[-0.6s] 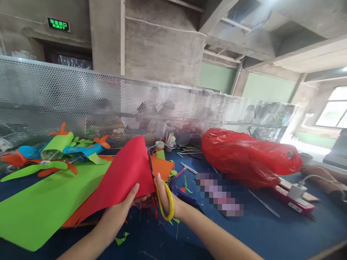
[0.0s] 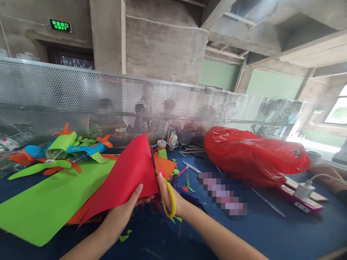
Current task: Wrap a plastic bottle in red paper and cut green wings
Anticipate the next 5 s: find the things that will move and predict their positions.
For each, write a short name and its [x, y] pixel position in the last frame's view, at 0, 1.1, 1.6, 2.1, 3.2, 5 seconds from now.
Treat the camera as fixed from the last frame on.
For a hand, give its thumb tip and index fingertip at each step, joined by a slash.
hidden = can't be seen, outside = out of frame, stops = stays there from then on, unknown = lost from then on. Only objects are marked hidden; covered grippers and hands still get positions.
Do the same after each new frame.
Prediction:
large red paper sheet: [127, 176] [129, 180] [111, 199] [105, 200] [107, 204] [107, 201]
scissors with yellow and red handles: [162, 185] [158, 181] [154, 185] [151, 187] [149, 189] hidden
left hand: [146, 182]/[147, 189] [141, 132]/[143, 132] [135, 143]/[136, 144] [128, 141]/[128, 147] [128, 142]/[130, 148] [129, 141]/[131, 146]
right hand: [156, 172]/[145, 191] [154, 179]/[151, 195] [149, 184]/[154, 202] [147, 187]/[150, 207] [144, 191]/[135, 208] unknown

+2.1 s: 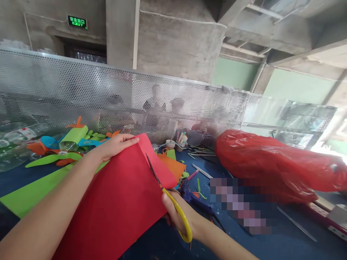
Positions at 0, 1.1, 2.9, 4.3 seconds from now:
left hand: [142, 140]/[140, 147] [141, 141]/[142, 147] [143, 141]/[144, 145] [147, 143]/[150, 144]
right hand: [161, 193]/[162, 214] [160, 198]/[147, 215] unknown

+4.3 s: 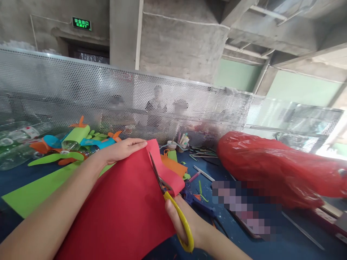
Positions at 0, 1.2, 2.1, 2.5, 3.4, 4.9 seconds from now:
large red paper sheet: [124, 206] [123, 208] [121, 209] [121, 211] [125, 214] [124, 217]
left hand: [148, 143]/[151, 145] [149, 141]/[150, 144] [147, 142]/[152, 142] [149, 159]/[157, 147] [152, 165]/[161, 139] [150, 166]/[160, 151]

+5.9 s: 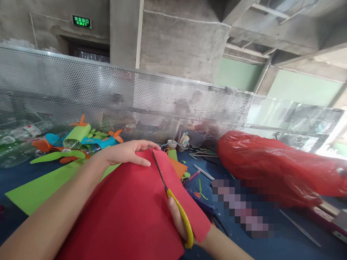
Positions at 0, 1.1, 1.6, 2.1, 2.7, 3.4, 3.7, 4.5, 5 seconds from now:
large red paper sheet: [127, 213] [126, 215] [126, 215] [123, 216] [118, 214] [118, 233] [118, 233] [118, 233] [120, 240]
scissors with yellow and red handles: hidden hidden [170, 192] [167, 195] [164, 199] [168, 200] [171, 192] stops
narrow red paper strip: hidden hidden hidden [183, 188] [170, 177] [136, 161] [154, 171] [167, 178] [166, 177]
left hand: [152, 165]/[161, 149] [153, 170]/[163, 153] [153, 170]/[162, 153] [150, 169]/[160, 153] [145, 164]/[152, 153] [132, 142]/[134, 133] [143, 142]/[146, 138] [144, 168]/[144, 168] [129, 211]/[133, 196]

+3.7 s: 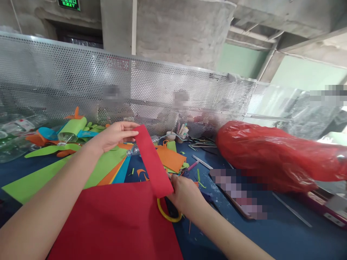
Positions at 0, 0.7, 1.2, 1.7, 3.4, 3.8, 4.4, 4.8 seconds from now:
large red paper sheet: [117, 221] [117, 221] [119, 228] [106, 217] [113, 201] stops
narrow red paper strip: [152, 162] [166, 168] [165, 168] [171, 161] stops
left hand: [140, 133]/[142, 128] [142, 159]/[142, 160] [128, 200]/[132, 186] [124, 171]/[127, 166] unknown
right hand: [166, 182]/[169, 186] [175, 171]/[168, 167] [164, 189]/[167, 179] [166, 184]/[162, 175] [139, 245]/[138, 219] [146, 216]/[147, 220] [150, 204]/[155, 204] [152, 205]/[155, 197]

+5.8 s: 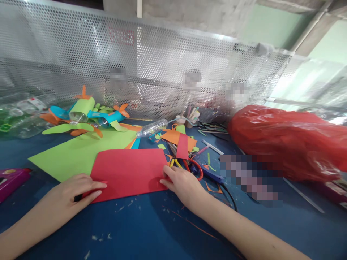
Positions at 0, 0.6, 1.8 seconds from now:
left hand: [100, 194]/[107, 186] [98, 195]/[105, 187] [90, 202]/[115, 200]
right hand: [163, 180]/[166, 178] [164, 182]/[166, 179] [152, 195]/[138, 190]

